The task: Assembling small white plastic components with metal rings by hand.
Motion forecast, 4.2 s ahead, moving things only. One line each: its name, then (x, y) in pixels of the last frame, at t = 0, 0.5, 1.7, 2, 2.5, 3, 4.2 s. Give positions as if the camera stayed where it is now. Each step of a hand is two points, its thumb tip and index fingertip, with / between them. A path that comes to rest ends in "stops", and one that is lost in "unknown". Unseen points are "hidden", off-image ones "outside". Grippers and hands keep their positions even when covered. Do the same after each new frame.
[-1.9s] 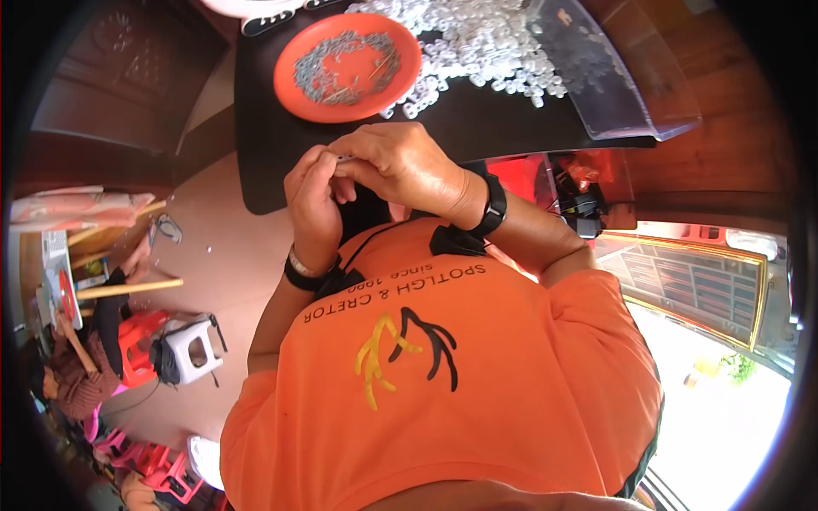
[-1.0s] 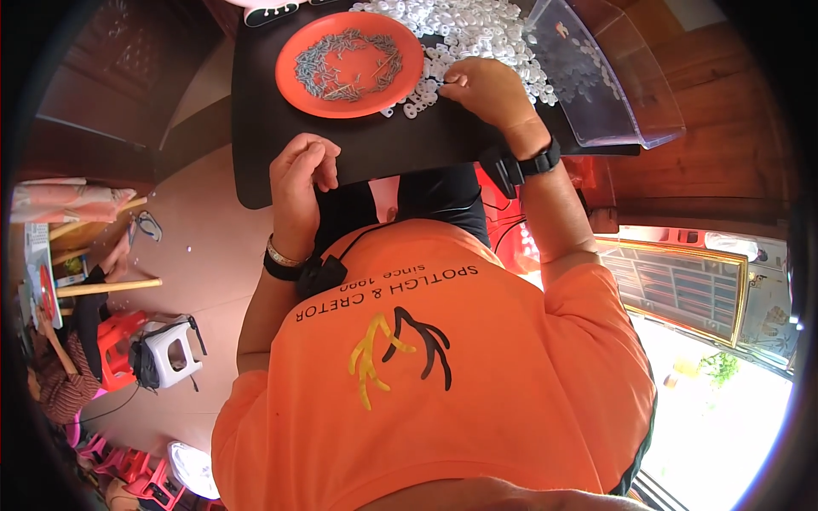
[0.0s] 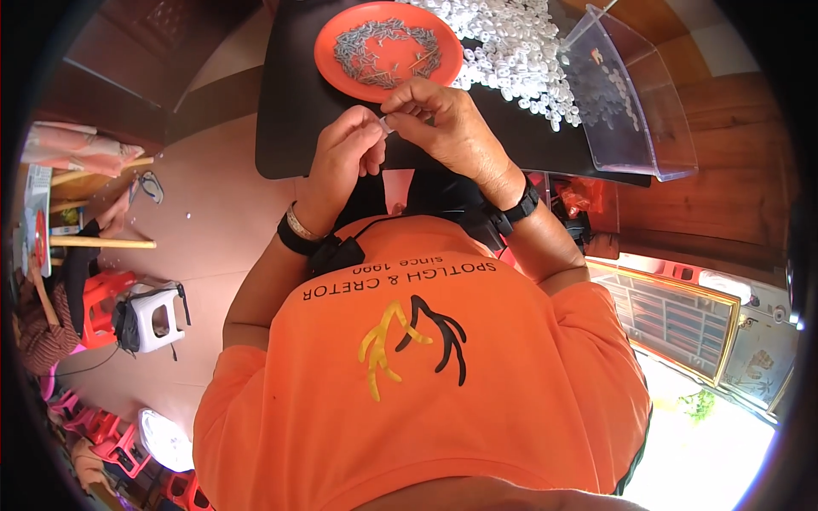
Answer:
white plastic two-hole piece: (385, 125) (380, 119) (367, 118) (364, 117) (362, 116) (361, 117) (370, 123)
small metal pin: hidden hidden hidden hidden hidden (367, 84) (367, 120)
left hand: (375, 124)/(383, 137) (369, 119)/(386, 128) (364, 124)/(363, 133) (360, 121)/(362, 132) (358, 119)/(362, 130) (358, 117)/(363, 130) (366, 125)/(366, 137)
right hand: (392, 122)/(389, 112) (387, 115)/(392, 123) (382, 54)/(380, 50) (385, 52)/(385, 51) (380, 56)/(382, 48) (374, 88)/(380, 92) (369, 112)/(378, 119)

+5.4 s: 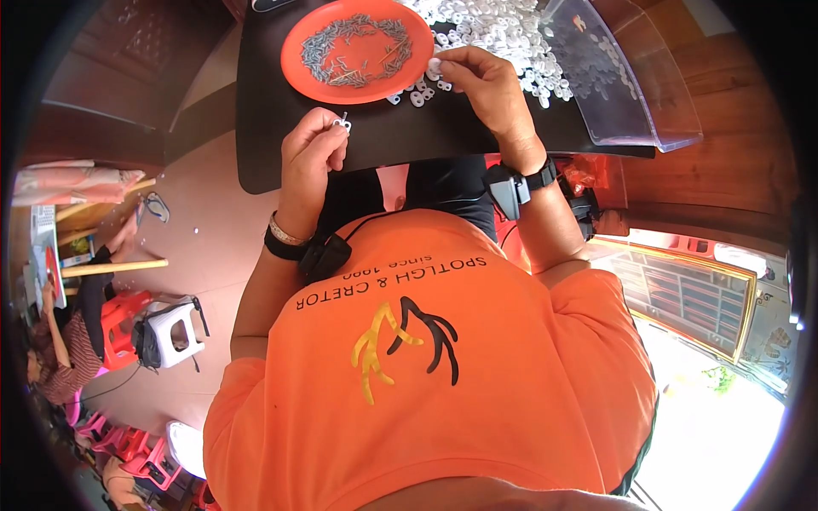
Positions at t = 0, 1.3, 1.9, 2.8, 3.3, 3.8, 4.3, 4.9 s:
white plastic two-hole piece: (343, 124) (355, 134) (357, 135) (362, 137) hidden hidden hidden hidden
white plastic two-hole piece: (435, 65) (362, 114) (356, 125) (362, 130) hidden hidden hidden hidden
white plastic two-hole piece: hidden hidden (446, 85) (446, 85) (446, 85) (446, 85) (444, 84) (364, 128)
left hand: (339, 126)/(343, 138) (352, 134)/(352, 149) (353, 135)/(353, 151) (346, 125)/(360, 139) (347, 132)/(359, 154) (335, 132)/(354, 141) (336, 135)/(354, 148) (349, 127)/(370, 144)
right hand: (443, 67)/(439, 63) (373, 109)/(365, 109) (368, 125)/(361, 119) (355, 150)/(357, 123) (358, 148)/(360, 140) (601, 10)/(613, 0) (456, 84)/(459, 76) (383, 126)/(377, 122)

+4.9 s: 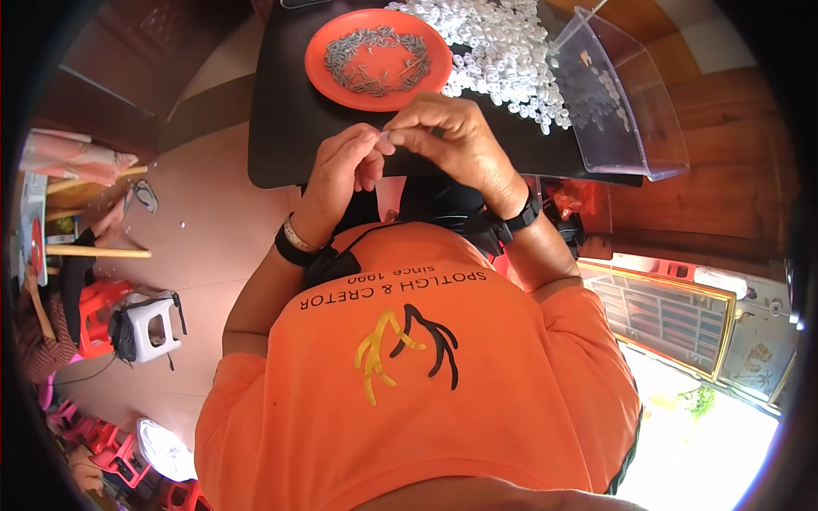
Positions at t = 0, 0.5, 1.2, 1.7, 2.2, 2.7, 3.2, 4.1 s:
white plastic two-hole piece: (385, 135) (364, 138) (347, 129) (348, 127) (360, 130) (365, 132) stops
small metal pin: hidden hidden hidden hidden (370, 112) (367, 125) stops
left hand: (366, 133)/(382, 152) (361, 138)/(370, 149) (352, 128)/(355, 140) (350, 125)/(354, 139) (357, 129)/(364, 145) (361, 132)/(365, 149) stops
right hand: (398, 136)/(394, 132) (378, 146)/(372, 134) (375, 62)/(371, 58) (373, 63)/(375, 55) (380, 104)/(375, 112) (370, 117)/(374, 129) (370, 124)/(378, 135) (373, 119)/(383, 137)

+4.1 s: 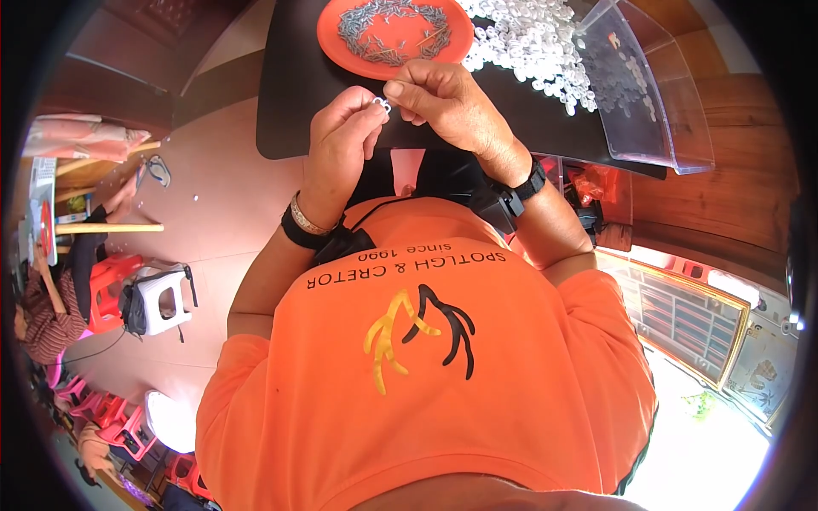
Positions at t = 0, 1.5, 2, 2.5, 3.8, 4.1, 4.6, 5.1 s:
white plastic two-hole piece: (382, 105) (371, 103) (352, 26) hidden outside outside outside outside
small metal pin: (385, 97) (380, 103) hidden hidden outside outside outside outside
left hand: (378, 104)/(383, 123) (366, 103)/(374, 121) (340, 27)/(357, 35) unknown
right hand: (388, 89)/(398, 108) (387, 100)/(384, 102) (428, 46)/(415, 48) unknown

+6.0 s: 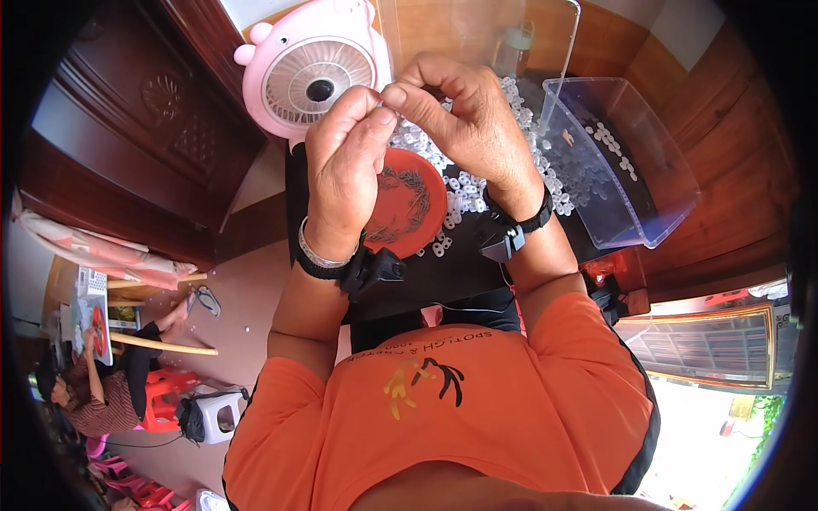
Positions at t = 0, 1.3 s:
right hand: (388, 96)/(396, 100) (428, 102)/(430, 88)

